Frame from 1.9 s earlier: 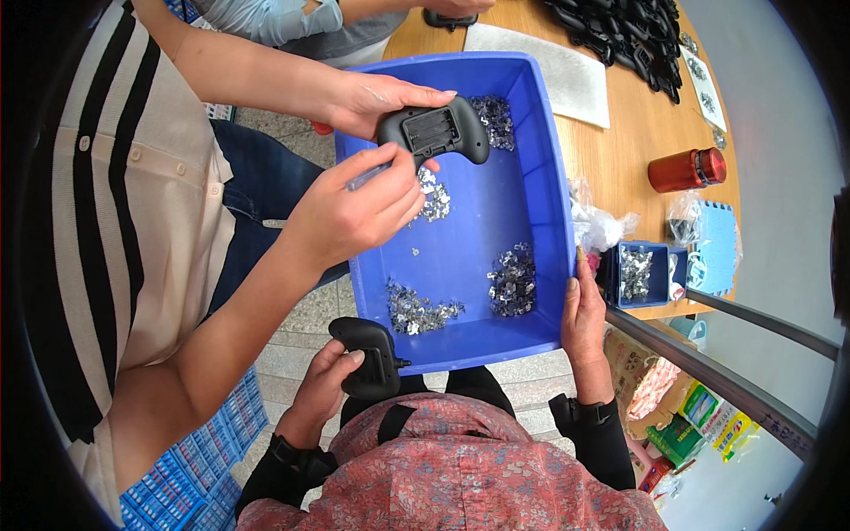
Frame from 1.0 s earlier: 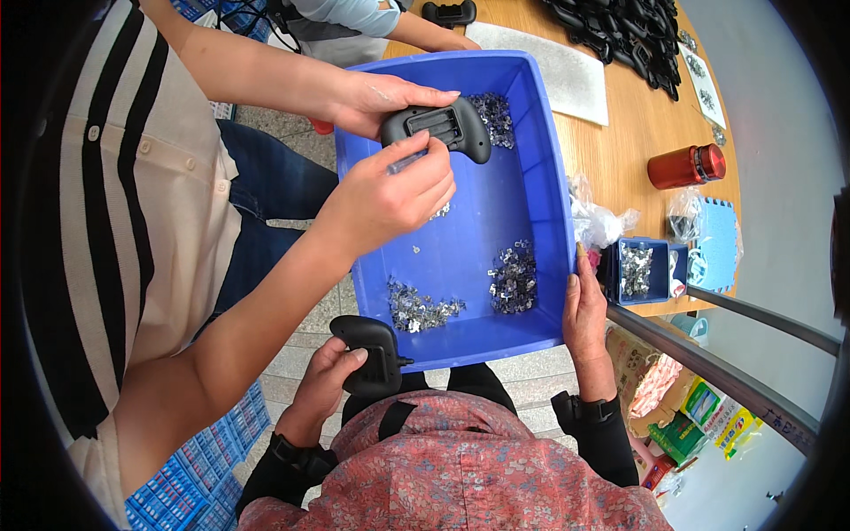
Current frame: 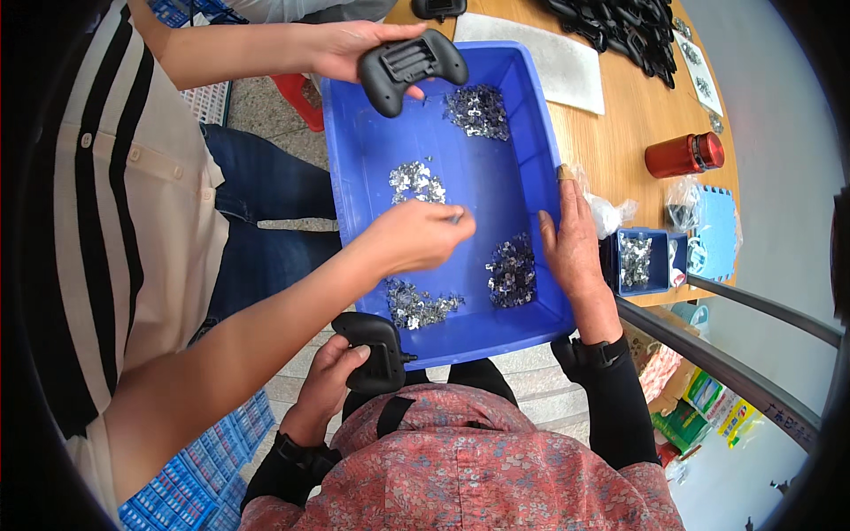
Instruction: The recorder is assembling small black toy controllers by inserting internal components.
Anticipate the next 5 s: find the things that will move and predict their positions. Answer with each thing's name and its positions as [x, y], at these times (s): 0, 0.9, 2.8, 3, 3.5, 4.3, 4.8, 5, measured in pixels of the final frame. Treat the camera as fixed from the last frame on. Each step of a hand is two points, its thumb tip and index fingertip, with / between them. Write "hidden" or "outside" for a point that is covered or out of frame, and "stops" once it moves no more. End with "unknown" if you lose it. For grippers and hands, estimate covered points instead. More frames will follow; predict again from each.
black toy controller shell: [373, 352] [384, 341] [373, 349] [382, 359] [384, 371] stops
left hand: [365, 351]/[374, 337] [485, 281]/[480, 274] [461, 245]/[456, 243] [487, 189]/[480, 201] [451, 157]/[449, 167] [459, 174]/[464, 181] [441, 197]/[453, 191] [465, 248]/[456, 238]
right hand: [548, 213]/[566, 171] [574, 228]/[597, 189] [543, 215]/[566, 169] [548, 216]/[571, 173] [547, 216]/[568, 170] [545, 216]/[567, 170] [547, 215]/[563, 176] [545, 214]/[561, 176]

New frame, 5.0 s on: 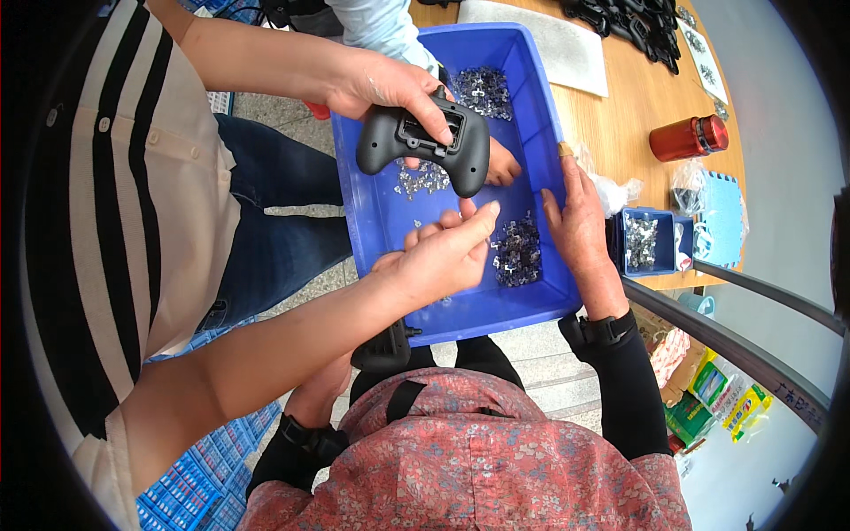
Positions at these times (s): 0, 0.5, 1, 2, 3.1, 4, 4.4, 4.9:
left hand: [469, 223]/[461, 212] [412, 161]/[406, 177] [392, 148]/[390, 166] [373, 137]/[387, 154] [391, 263]/[390, 248] [473, 128]/[485, 127] [457, 120]/[458, 121] [451, 146]/[450, 132]
right hand: [550, 193]/[565, 155] [550, 193]/[566, 151] [551, 193]/[566, 151] [552, 195]/[569, 151] [482, 97]/[450, 73] [566, 197]/[582, 164] stops

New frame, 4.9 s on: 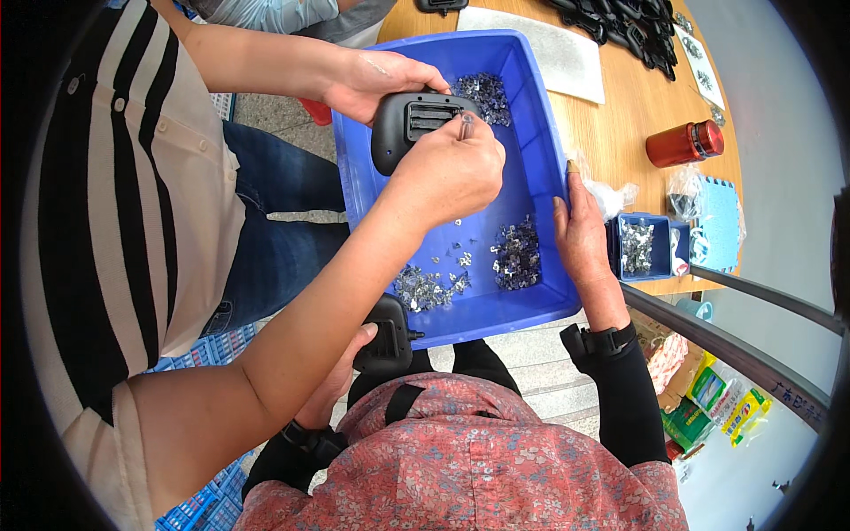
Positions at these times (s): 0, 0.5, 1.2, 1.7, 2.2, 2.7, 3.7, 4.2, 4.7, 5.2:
left hand: [452, 153]/[452, 140] [466, 162]/[464, 150] [464, 163]/[465, 145] [486, 180]/[483, 172] [387, 127]/[386, 134] [412, 132]/[412, 120] [379, 323]/[387, 311] [375, 324]/[386, 311] [378, 319]/[387, 312] [385, 339]/[389, 342]

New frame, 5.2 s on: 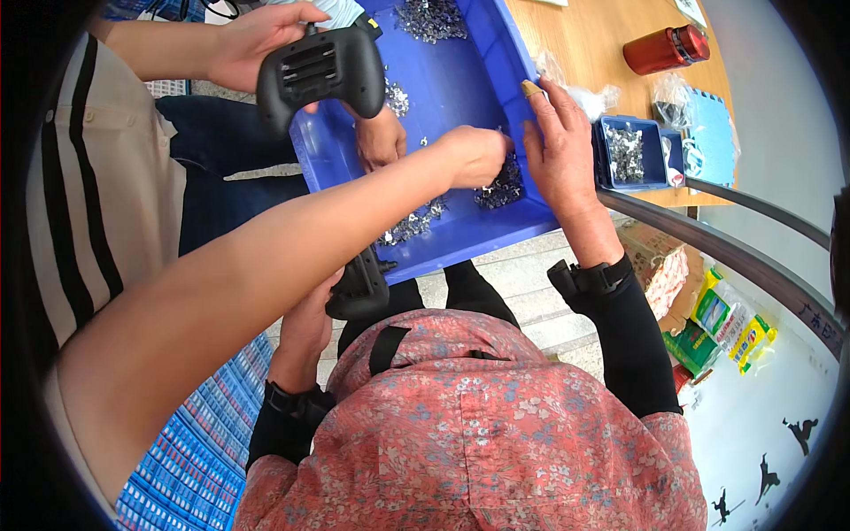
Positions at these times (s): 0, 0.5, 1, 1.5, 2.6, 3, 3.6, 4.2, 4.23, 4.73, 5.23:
black toy controller shell: [361, 285] [355, 283] [351, 292] [354, 276] [352, 276] stops
left hand: [352, 286]/[356, 289] [331, 272]/[324, 245] [468, 88]/[470, 79] [455, 82]/[449, 80] [429, 128]/[423, 124] [327, 273]/[338, 254] [332, 273]/[341, 253] [332, 267]/[342, 246] [331, 268]/[341, 247] [335, 265]/[343, 245] [336, 270]/[344, 253]
right hand: [538, 129]/[538, 89] [533, 121]/[525, 87] [529, 116]/[520, 82] [538, 150]/[527, 138] [430, 210]/[405, 190] [468, 199]/[453, 181] [471, 187]/[467, 174] [486, 180]/[483, 174] [485, 180]/[483, 174] [501, 190]/[497, 180] [528, 186]/[517, 164]

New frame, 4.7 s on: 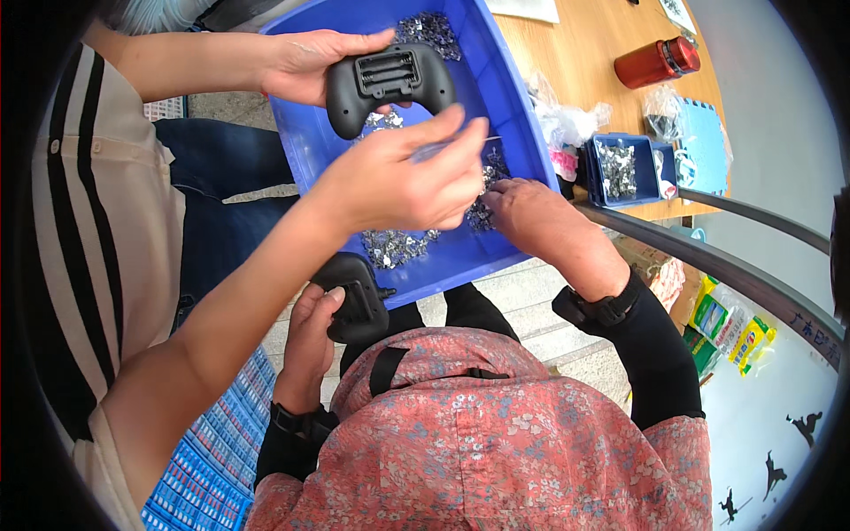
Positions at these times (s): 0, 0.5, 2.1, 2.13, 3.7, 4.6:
right hand: [497, 213]/[493, 203] [524, 209]/[514, 188] stops

